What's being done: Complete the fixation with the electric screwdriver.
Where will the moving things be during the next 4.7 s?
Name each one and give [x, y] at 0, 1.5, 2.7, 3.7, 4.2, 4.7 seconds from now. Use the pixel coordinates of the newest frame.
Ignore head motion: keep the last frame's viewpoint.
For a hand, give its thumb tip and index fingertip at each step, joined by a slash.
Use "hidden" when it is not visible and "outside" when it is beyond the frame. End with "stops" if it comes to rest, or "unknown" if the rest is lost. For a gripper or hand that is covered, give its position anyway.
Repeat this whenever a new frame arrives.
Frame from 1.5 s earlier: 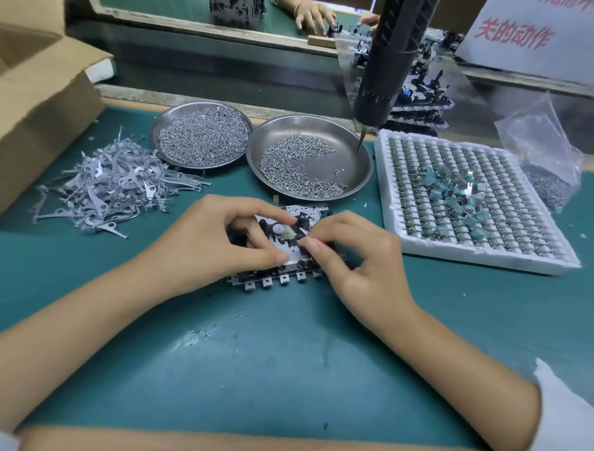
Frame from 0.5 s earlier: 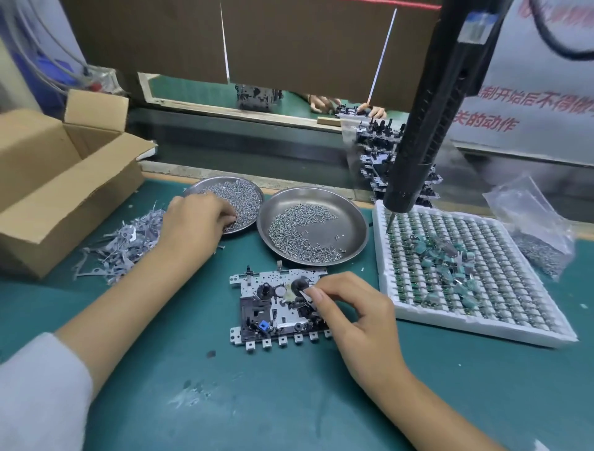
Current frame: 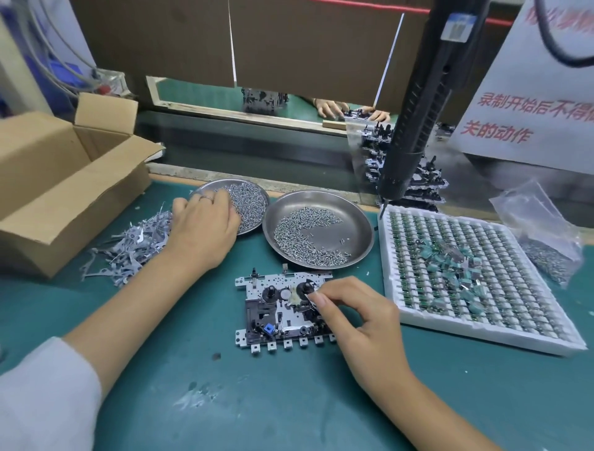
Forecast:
small green and silver component: hidden hidden hidden [429, 260] [343, 254] [310, 261]
left hand: [228, 201]/[221, 207] [282, 248]/[283, 235] [292, 256]/[285, 226] [294, 255]/[297, 243] [303, 265]/[305, 250] [305, 266]/[311, 250]
right hand: [314, 295]/[310, 304] [321, 247]/[319, 244] [297, 250]/[290, 242] [421, 267]/[419, 256] [341, 265]/[338, 248] [316, 271]/[315, 256]

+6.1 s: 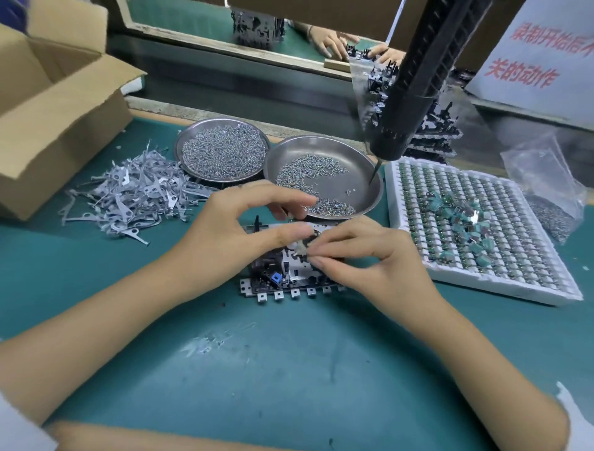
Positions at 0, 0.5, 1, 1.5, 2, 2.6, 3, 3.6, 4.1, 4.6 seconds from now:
black electric screwdriver: [427, 60] [427, 60] [427, 60] [427, 60] [427, 60] [442, 60] [404, 111] [392, 125] [391, 127] [397, 128]
small green and silver component: [307, 251] [297, 272] [295, 273] [301, 273] [306, 271] [304, 274] stops
left hand: [306, 228]/[317, 200] [288, 217]/[302, 223] [303, 283]/[313, 248] [306, 282]/[315, 246] [313, 282]/[312, 268] [308, 288]/[309, 271] [305, 287]/[309, 266] stops
right hand: [309, 263]/[303, 250] [299, 279]/[295, 272] [305, 282]/[296, 270] [309, 279]/[299, 271] [401, 86]/[500, 27] [344, 125]/[378, 121] [327, 145]/[362, 133] [324, 153]/[355, 141] [321, 153]/[353, 143] [338, 147]/[367, 143]

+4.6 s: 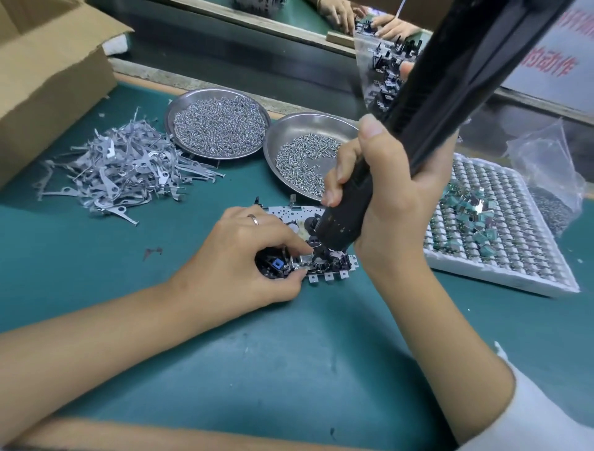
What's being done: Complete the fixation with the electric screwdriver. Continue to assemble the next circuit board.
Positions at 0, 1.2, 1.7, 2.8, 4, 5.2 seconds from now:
black and silver mechanism board: [299, 245] [317, 279] [450, 347] outside hidden hidden
black and silver mechanism board: hidden hidden hidden hidden [407, 79] [303, 230]
black electric screwdriver: [436, 98] outside stops
left hand: [304, 274]/[308, 255] [324, 232]/[329, 225] [392, 293]/[388, 285] [362, 244]/[361, 234] [408, 66]/[393, 66] [205, 177]/[192, 170]
right hand: [353, 123]/[386, 120] [271, 306]/[315, 243] [399, 357]/[429, 274] [408, 236]/[403, 220] [361, 203]/[369, 165] [297, 259]/[284, 231]

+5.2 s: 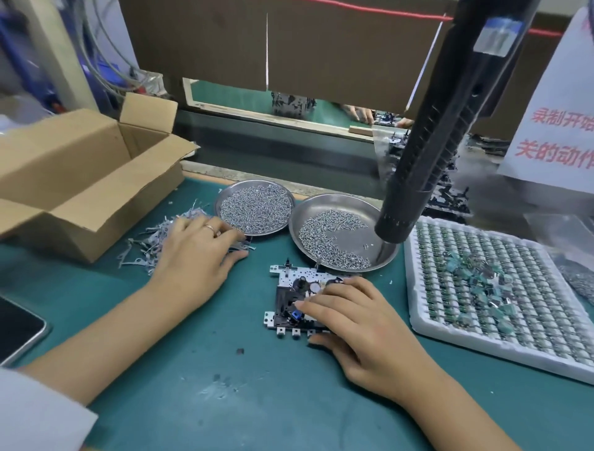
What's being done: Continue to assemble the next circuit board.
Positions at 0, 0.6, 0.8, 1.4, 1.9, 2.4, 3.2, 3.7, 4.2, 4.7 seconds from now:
thin gray metal lever: hidden hidden hidden [338, 281] [343, 276] [331, 286] [325, 300] [327, 305] [331, 293] [332, 296]
left hand: [240, 251]/[230, 244] [233, 234]/[245, 225] [222, 231]/[242, 215] [322, 274]/[331, 251] [332, 281]/[341, 260] [330, 285]/[333, 278] [324, 307]/[317, 310] [321, 316]/[318, 312] [267, 223]/[275, 216] [259, 212]/[259, 213]
right hand: [311, 326]/[301, 299] [310, 327]/[304, 296] [311, 326]/[305, 298] [326, 289]/[321, 276] [352, 281]/[335, 274] [333, 289]/[325, 279] [329, 305]/[321, 294] [328, 308]/[319, 301] [334, 296]/[326, 288] [335, 297]/[327, 289]

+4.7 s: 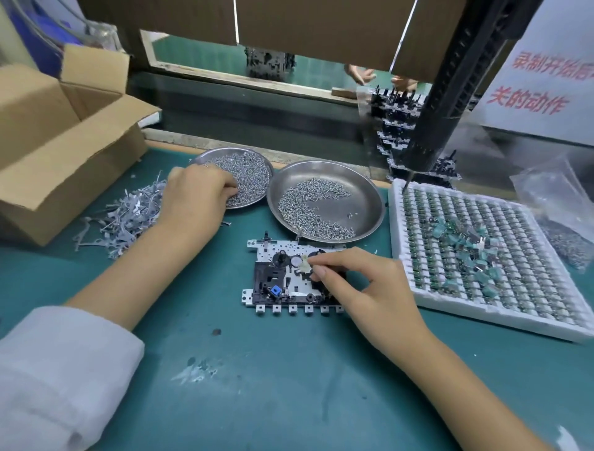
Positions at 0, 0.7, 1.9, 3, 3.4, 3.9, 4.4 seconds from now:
thin gray metal lever: [313, 269] [326, 275] stops
left hand: [233, 182]/[234, 184] [317, 234]/[316, 211] [245, 192]/[244, 189] [295, 231]/[299, 221] [299, 238]/[302, 227] [304, 241]/[303, 230] [303, 241]/[302, 229]
right hand: [316, 270]/[307, 262] [339, 241]/[329, 232] [342, 238]/[340, 243] [326, 222]/[321, 205] [333, 220]/[328, 216] [333, 219]/[331, 210] [322, 222]/[327, 210]

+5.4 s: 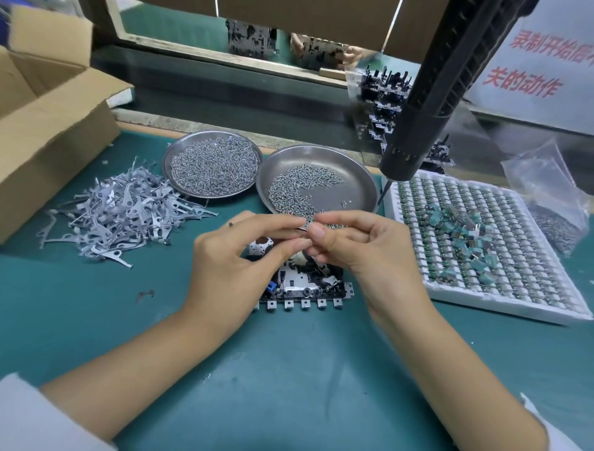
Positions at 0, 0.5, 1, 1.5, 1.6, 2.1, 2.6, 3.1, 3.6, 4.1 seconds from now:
small green and silver component: hidden hidden hidden [415, 221] [412, 224] [358, 238] [312, 229] [313, 228] [311, 233] [306, 238]
left hand: [307, 238]/[304, 213] [316, 251]/[319, 219] [296, 226]/[299, 214] [299, 230]/[302, 216] [300, 231]/[304, 219] [305, 237]/[309, 221] [308, 239]/[312, 220] [308, 239]/[312, 220] [309, 243]/[313, 225] [312, 242]/[307, 208]
right hand: [309, 229]/[313, 219] [320, 245]/[308, 235] [427, 216]/[425, 207] [410, 223]/[405, 215] [410, 227]/[403, 219] [362, 254]/[350, 231] [326, 235]/[312, 219] [327, 235]/[312, 222] [320, 234]/[308, 223] [309, 239]/[299, 225]

